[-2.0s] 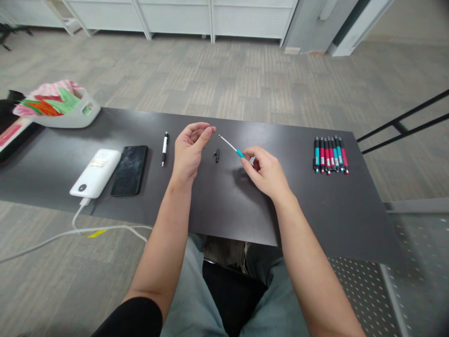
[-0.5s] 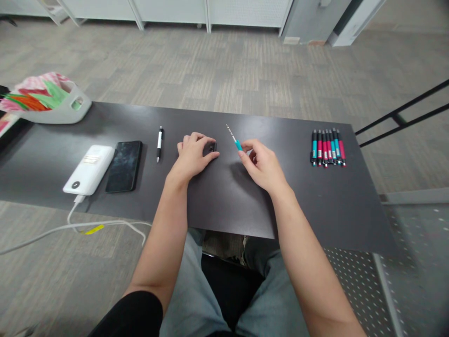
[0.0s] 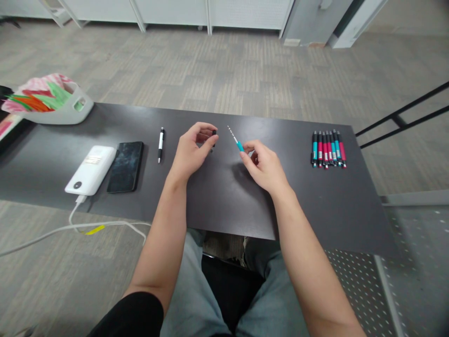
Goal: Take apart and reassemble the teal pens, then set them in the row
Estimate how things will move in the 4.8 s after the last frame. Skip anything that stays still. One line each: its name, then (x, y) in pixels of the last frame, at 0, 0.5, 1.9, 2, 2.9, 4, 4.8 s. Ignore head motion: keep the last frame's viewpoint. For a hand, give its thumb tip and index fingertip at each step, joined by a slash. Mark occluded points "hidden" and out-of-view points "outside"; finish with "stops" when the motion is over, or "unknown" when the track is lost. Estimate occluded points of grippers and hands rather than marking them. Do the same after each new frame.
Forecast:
teal pen: (241, 147) (233, 154) (235, 145) (235, 144) (237, 145) (237, 148) (237, 148)
black pen grip: (214, 135) (208, 130) (225, 140) (224, 139) (226, 140) (231, 145) (227, 137)
left hand: (220, 137)/(217, 132) (211, 122)/(202, 119) (228, 134)/(218, 132) (226, 132)/(219, 132) (229, 134)/(220, 135) (235, 136)/(230, 137) (244, 138)/(235, 138)
right hand: (240, 154)/(241, 154) (235, 160)/(235, 161) (236, 149)/(234, 150) (236, 147)/(234, 149) (232, 147)/(236, 148) (235, 147)/(236, 156) (234, 143)/(234, 157)

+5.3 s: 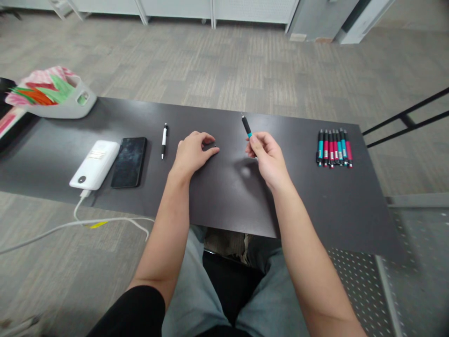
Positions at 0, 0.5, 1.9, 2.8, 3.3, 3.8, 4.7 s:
teal pen: (250, 136) (245, 140) (242, 144) (241, 146) (239, 145) (240, 147) (263, 139)
black pen grip: (246, 125) (235, 134) (234, 139) (233, 140) (233, 140) (235, 142) (247, 143)
small metal pen tip: hidden (218, 124) (226, 134) hidden hidden hidden hidden
left hand: (224, 149)/(215, 144) (220, 121)/(217, 119) (233, 133)/(227, 132) (234, 127)/(227, 131) (236, 129)/(225, 133) (237, 126)/(226, 135) (247, 151)/(237, 148)
right hand: (245, 134)/(247, 141) (237, 146)/(246, 144) (232, 147)/(240, 149) (229, 152)/(237, 151) (231, 148)/(235, 152) (237, 147)/(236, 156) (262, 127)/(275, 126)

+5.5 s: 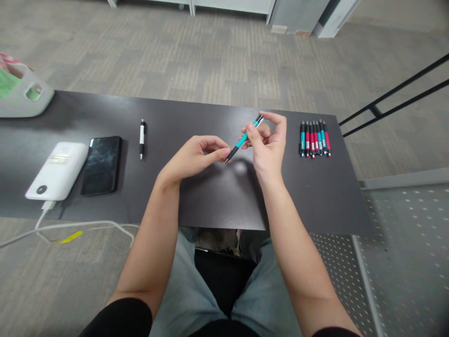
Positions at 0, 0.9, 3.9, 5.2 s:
teal pen: (243, 139) (237, 150) (299, 139) (299, 139)
black pen grip: (232, 153) (227, 142) (298, 128) (298, 128)
small metal pen tip: (226, 162) (220, 136) hidden hidden
white and black pen: (142, 137) (142, 137) (179, 129) (232, 139)
left hand: (239, 153)/(232, 157) (222, 136)/(214, 120) (181, 141)/(177, 134) (228, 144)/(228, 138)
right hand: (249, 119)/(254, 113) (234, 158)/(235, 157) (303, 137)/(303, 143) (236, 139)/(238, 130)

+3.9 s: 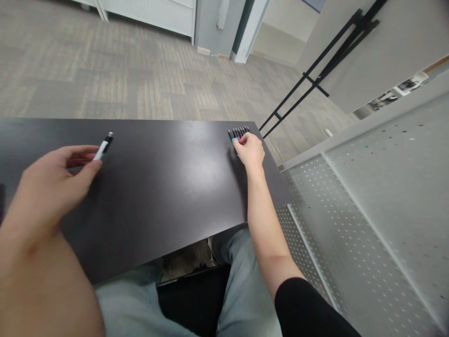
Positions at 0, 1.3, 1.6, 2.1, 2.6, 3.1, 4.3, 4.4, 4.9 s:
white and black pen: (100, 152) (162, 154) (154, 152) (139, 157) (148, 154) (160, 156) (163, 162) (162, 164) (147, 168)
black pen grip: hidden hidden (141, 151) (143, 146) (152, 148) (155, 148) (157, 157) (156, 158) (150, 151)
small metal pen tip: hidden hidden (127, 152) (134, 135) hidden hidden hidden hidden hidden
left hand: (108, 165)/(101, 158) (166, 160)/(165, 153) (162, 155)/(151, 144) (139, 137)/(147, 133) (137, 128)/(152, 141) (144, 130)/(149, 138) (125, 161)/(126, 162) (124, 164)/(125, 157) (156, 148)/(167, 141)
right hand: (236, 140)/(238, 145) (173, 153)/(176, 143) (173, 152)/(184, 151) (149, 163)/(153, 174) (156, 157)/(168, 169) (160, 158)/(172, 155) (160, 163)/(169, 168) (160, 164)/(168, 168) (151, 151)/(161, 173)

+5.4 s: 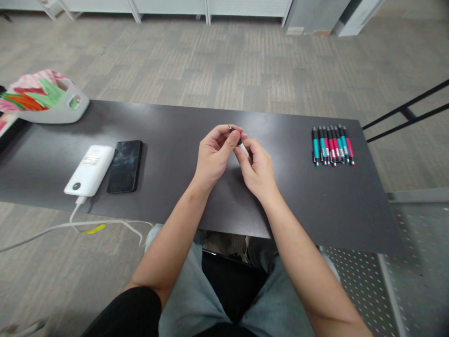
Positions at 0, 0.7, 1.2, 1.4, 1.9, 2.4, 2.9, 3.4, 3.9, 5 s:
white and black pen: (243, 149) (243, 147) (245, 148) (245, 146) (247, 149) (257, 146) stops
black pen grip: (236, 138) (233, 142) (235, 143) (234, 144) (222, 134) (202, 125) (210, 147) (205, 147) stops
white ink refill: hidden hidden hidden hidden (235, 140) (240, 131) stops
left hand: (246, 132)/(241, 134) (245, 130)/(238, 133) (245, 127)/(234, 133) (246, 127)/(235, 134) (227, 116)/(220, 125) (209, 121)/(199, 124) (222, 151)/(217, 146) (213, 150)/(211, 140) (213, 151)/(208, 142) (217, 146)/(214, 146)
right hand: (230, 149)/(233, 150) (231, 148)/(236, 152) (233, 148)/(242, 146) (236, 144)/(239, 154) (234, 149)/(236, 146) (246, 141)/(249, 147) stops

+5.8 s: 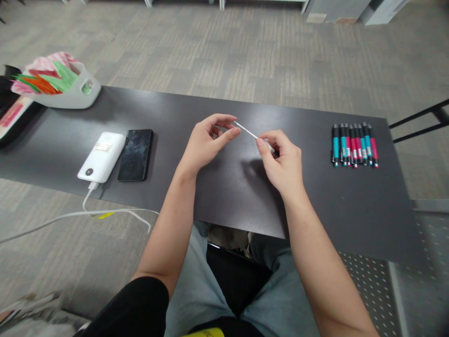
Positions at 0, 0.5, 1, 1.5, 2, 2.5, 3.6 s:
white and black pen: (267, 145) (269, 144) (269, 144) (259, 145) (256, 146) (255, 152) (263, 147)
white ink refill: (246, 130) (240, 134) (234, 138) (228, 141) (228, 142) stops
left hand: (245, 131)/(237, 123) (230, 123)/(229, 124) (232, 150)/(239, 153) (227, 152)/(237, 155) (238, 148)/(233, 135) (236, 153)/(240, 141) (240, 144)/(240, 146)
right hand: (254, 140)/(255, 144) (256, 139)/(264, 136) (254, 143)/(263, 140) (254, 147)/(249, 145) (254, 151)/(255, 147) (250, 152)/(252, 153) (255, 149)/(250, 146)

